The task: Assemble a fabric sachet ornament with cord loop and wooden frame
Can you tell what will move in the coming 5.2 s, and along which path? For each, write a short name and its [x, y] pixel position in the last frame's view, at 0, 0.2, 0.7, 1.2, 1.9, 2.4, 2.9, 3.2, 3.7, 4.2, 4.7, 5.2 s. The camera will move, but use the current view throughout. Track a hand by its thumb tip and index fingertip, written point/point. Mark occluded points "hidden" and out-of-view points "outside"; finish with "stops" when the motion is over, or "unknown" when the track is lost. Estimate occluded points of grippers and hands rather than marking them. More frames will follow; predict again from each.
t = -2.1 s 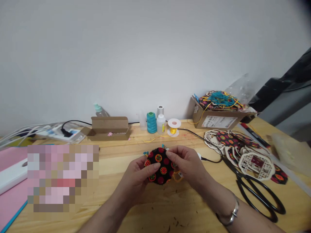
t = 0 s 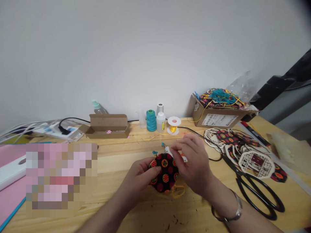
black patterned fabric sachet with yellow cord loop: [163, 173] [162, 175] [163, 178] [164, 174] [157, 163] [163, 173] [164, 174] [164, 174] [164, 173] [159, 163] [165, 178] [162, 169]
left hand: [163, 167]/[169, 163] [164, 168]/[170, 164] [165, 172]/[169, 173] [163, 168]/[169, 164] [156, 159]/[161, 152] [164, 168]/[169, 163] [163, 169]/[169, 167] [164, 170]/[170, 166] [163, 166]/[169, 160] [157, 159]/[162, 154] [145, 150]/[143, 144] [160, 160]/[162, 159]
right hand: [174, 149]/[172, 151] [166, 158]/[163, 158] [167, 163]/[163, 164] [178, 144]/[175, 145] [167, 182]/[163, 183] [169, 156]/[166, 155] [170, 158]/[166, 156] [170, 156]/[167, 156] [178, 142]/[176, 149] [167, 149]/[165, 153] [168, 164]/[168, 167] [171, 147]/[168, 146]

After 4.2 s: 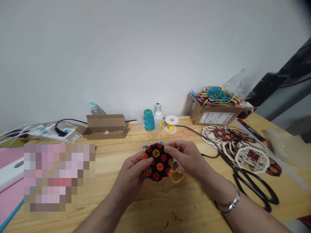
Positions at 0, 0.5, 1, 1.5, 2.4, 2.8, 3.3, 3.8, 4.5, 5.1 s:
black patterned fabric sachet with yellow cord loop: [157, 162] [163, 176] [160, 168] [159, 161] [151, 152] stops
large black scissors: [246, 178] [246, 178] [246, 178] [246, 178] [242, 178] [245, 179] [249, 183] [178, 149] [176, 153] [176, 153]
left hand: [155, 158]/[160, 153] [142, 149]/[140, 144] [157, 159]/[159, 158] [148, 153]/[141, 143] [151, 155]/[152, 149] [149, 152]/[152, 148] stops
right hand: [164, 147]/[162, 152] [166, 162]/[166, 166] [168, 146]/[165, 145] [165, 150]/[164, 154] [256, 189]/[248, 177] unknown

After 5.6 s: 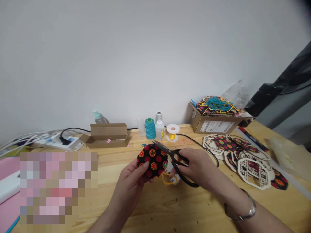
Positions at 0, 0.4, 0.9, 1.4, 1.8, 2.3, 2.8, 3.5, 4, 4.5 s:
black patterned fabric sachet with yellow cord loop: [153, 161] [161, 174] [163, 171] [155, 161] [150, 157] [151, 158] [147, 156] stops
large black scissors: [177, 161] [185, 152] [185, 152] [183, 152] [182, 162] stops
left hand: [151, 162]/[153, 157] [158, 172]/[163, 166] [158, 171]/[164, 163] [152, 164]/[157, 159] [148, 160]/[152, 156] [149, 160]/[153, 156] [146, 158]/[149, 154] stops
right hand: [172, 166]/[183, 166] [173, 163]/[180, 162] [170, 165]/[178, 162] [172, 158]/[179, 157] [175, 169]/[184, 166] [174, 168]/[183, 166] [173, 168]/[183, 167] [173, 167]/[184, 166] stops

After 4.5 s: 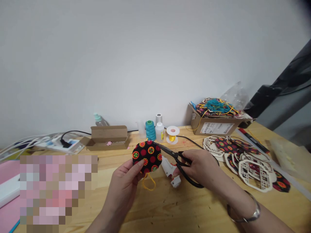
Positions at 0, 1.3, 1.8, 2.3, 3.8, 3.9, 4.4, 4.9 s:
black patterned fabric sachet with yellow cord loop: [147, 157] [150, 158] [150, 158] [150, 158] [150, 157] [150, 158] [150, 157] [152, 162]

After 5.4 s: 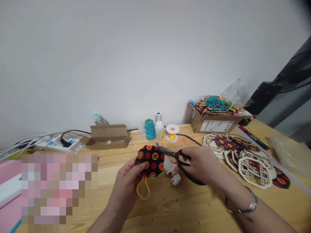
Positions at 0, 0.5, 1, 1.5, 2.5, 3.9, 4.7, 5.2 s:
black patterned fabric sachet with yellow cord loop: [150, 162] [150, 162] [149, 162] [150, 162] [172, 196] [147, 156] [151, 158] [150, 158]
left hand: [148, 163]/[151, 156] [148, 162]/[151, 155] [147, 162]/[149, 154] [148, 162]/[150, 154] [166, 189]/[169, 184] [145, 160]/[146, 162] [149, 163]/[148, 168] [148, 162]/[147, 167]
right hand: [173, 168]/[188, 165] [174, 166]/[187, 165] [175, 164]/[187, 162] [177, 163]/[190, 162] [176, 180]/[180, 173] [169, 170]/[176, 166] [172, 168]/[179, 164] [172, 168]/[179, 162]

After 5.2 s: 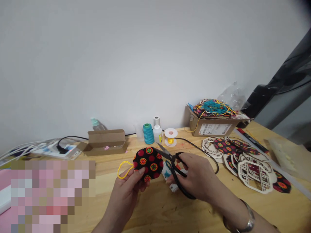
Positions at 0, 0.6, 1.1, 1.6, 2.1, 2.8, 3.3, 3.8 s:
right hand: [170, 174]/[177, 167] [170, 174]/[177, 167] [170, 173]/[179, 168] [173, 170]/[181, 168] [172, 171]/[183, 169] [173, 171]/[183, 170] [172, 172]/[181, 171] [173, 169]/[183, 170]

